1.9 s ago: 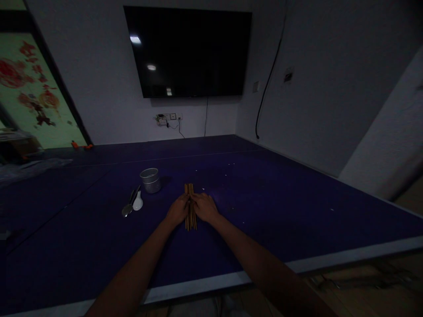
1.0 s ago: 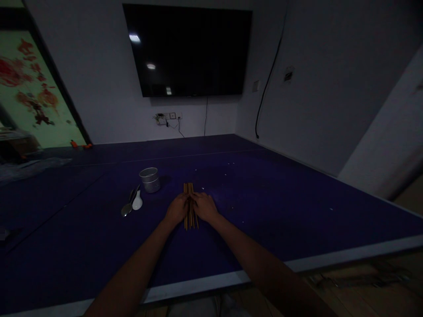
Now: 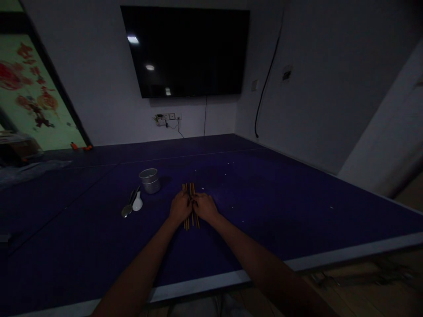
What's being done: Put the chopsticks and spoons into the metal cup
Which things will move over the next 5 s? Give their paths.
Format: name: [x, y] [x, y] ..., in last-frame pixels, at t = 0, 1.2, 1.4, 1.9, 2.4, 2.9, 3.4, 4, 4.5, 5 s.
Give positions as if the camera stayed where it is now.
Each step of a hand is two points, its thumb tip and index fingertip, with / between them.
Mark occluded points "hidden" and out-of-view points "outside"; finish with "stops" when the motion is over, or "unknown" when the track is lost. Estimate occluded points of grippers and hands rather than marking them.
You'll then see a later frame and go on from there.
left hand: [191, 201]/[190, 202] [183, 199]/[182, 201] [179, 202]/[178, 205] [185, 202]/[186, 204] [187, 202]/[190, 197] stops

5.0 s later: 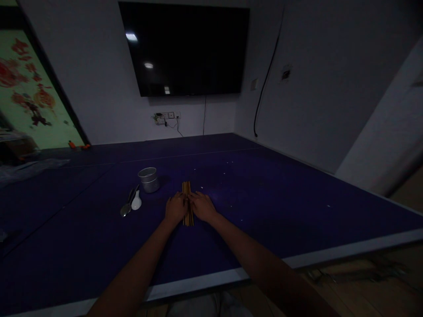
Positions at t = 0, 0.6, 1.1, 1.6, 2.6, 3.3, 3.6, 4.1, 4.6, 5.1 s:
white ceramic soup spoon: [136, 202] [136, 202] [136, 202] [136, 202] [136, 199] [180, 187] [183, 187] [195, 191] [197, 199] [195, 199]
left hand: [186, 199]/[187, 198] [186, 199]/[187, 196] [175, 190]/[175, 191] [139, 199]/[132, 200] [139, 198]/[131, 202] [185, 193]/[182, 192] [187, 192]/[188, 192] [187, 195]/[188, 193] [186, 201]/[185, 195] [187, 203]/[188, 198]
right hand: [191, 203]/[186, 197] [191, 203]/[186, 198] [191, 202]/[187, 197] [193, 198]/[189, 193] [193, 198]/[190, 194] [187, 206]/[184, 188] [189, 205]/[184, 188] [192, 199]/[194, 190] [194, 205]/[197, 197] [196, 201]/[196, 195]

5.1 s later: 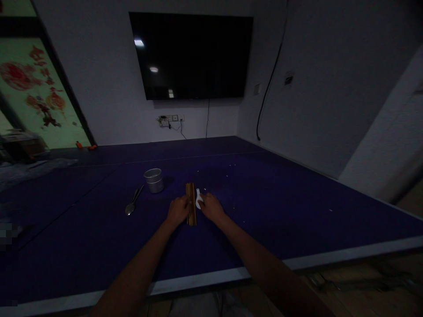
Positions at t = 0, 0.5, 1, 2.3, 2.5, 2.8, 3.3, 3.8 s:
metal spoon with wide handle: [133, 201] [133, 201] [133, 201] [133, 201] [133, 201] [133, 201] [128, 190] [200, 181]
left hand: [190, 203]/[191, 198] [193, 205]/[192, 199] [198, 205]/[196, 196] [156, 190]/[151, 188] [138, 199]/[133, 198] [135, 204]/[133, 204] [130, 197]/[128, 196] [190, 195]/[190, 181]
right hand: [199, 202]/[199, 196] [198, 201]/[199, 196] [199, 200]/[199, 197] [200, 194]/[199, 192] [200, 195]/[198, 193] [200, 195]/[198, 195] [200, 196]/[198, 196] [193, 198]/[190, 198]

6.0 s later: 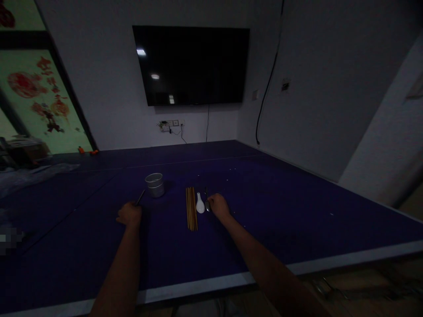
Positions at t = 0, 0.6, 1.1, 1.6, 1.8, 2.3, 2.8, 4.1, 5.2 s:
metal spoon with thin handle: [139, 200] [127, 186] [206, 191] [216, 182] [216, 190] [214, 199] stops
metal cup: [155, 185] [155, 185] [155, 185] [155, 185] [155, 185] [155, 185] [155, 185] [155, 184] [225, 185]
left hand: [138, 208]/[137, 205] [130, 195]/[127, 189] [196, 205]/[202, 195] [195, 204]/[199, 196] [192, 202]/[194, 198] [191, 203]/[193, 203] [191, 204]/[193, 203] [160, 193]/[157, 181] [192, 200]/[193, 200]
right hand: [210, 200]/[207, 204] [211, 196]/[207, 199] [196, 197]/[196, 206] [213, 186]/[210, 191] [216, 190]/[215, 198] [215, 196]/[214, 199] [214, 198]/[213, 200] [214, 191]/[213, 195] [218, 188]/[234, 177]

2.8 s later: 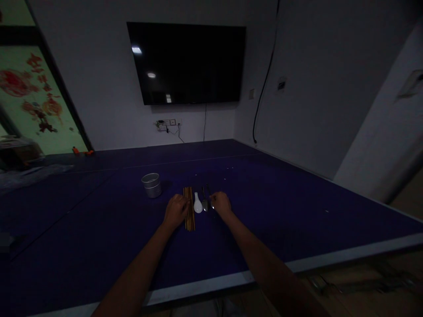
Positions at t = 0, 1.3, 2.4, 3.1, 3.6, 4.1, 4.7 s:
metal cup: [152, 185] [152, 184] [223, 184] stops
left hand: [188, 204]/[190, 203] [156, 193]/[154, 181] [190, 200]/[190, 200] [187, 202]/[182, 210] [185, 201]/[181, 208] [184, 205]/[180, 210] [186, 206]/[181, 211]
right hand: [211, 197]/[211, 199] [212, 191]/[211, 194] [216, 187]/[231, 176] [216, 188]/[236, 178] [206, 204]/[200, 205] [203, 206]/[201, 210] [206, 204]/[203, 207]

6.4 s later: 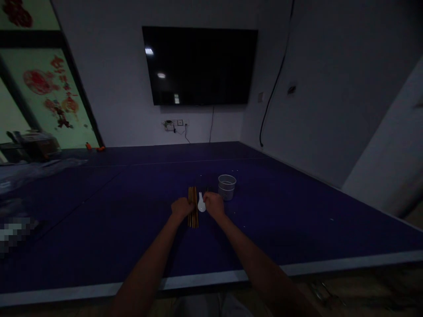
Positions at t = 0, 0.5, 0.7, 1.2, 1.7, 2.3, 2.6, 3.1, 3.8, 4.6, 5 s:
pair of wooden chopsticks: hidden [189, 206] [188, 206] [187, 206] [186, 205] [207, 186] [226, 180] [245, 174] [238, 177] stops
left hand: [194, 204]/[187, 205] [193, 204]/[186, 206] [192, 204]/[185, 206] [190, 204]/[186, 207] [188, 205]/[185, 207] [201, 200]/[199, 200] [195, 198]/[194, 198] [191, 194]/[190, 197] [190, 195]/[189, 198] [194, 204]/[190, 208] [195, 205]/[190, 209]
right hand: [209, 199]/[203, 203] [209, 200]/[204, 203] [209, 199]/[204, 203] [209, 199]/[205, 202] [209, 199]/[204, 202] [205, 188]/[202, 197] [228, 178]/[221, 180] [241, 173]/[237, 180] [234, 177]/[233, 181] [208, 190]/[210, 197] [208, 190]/[211, 197]

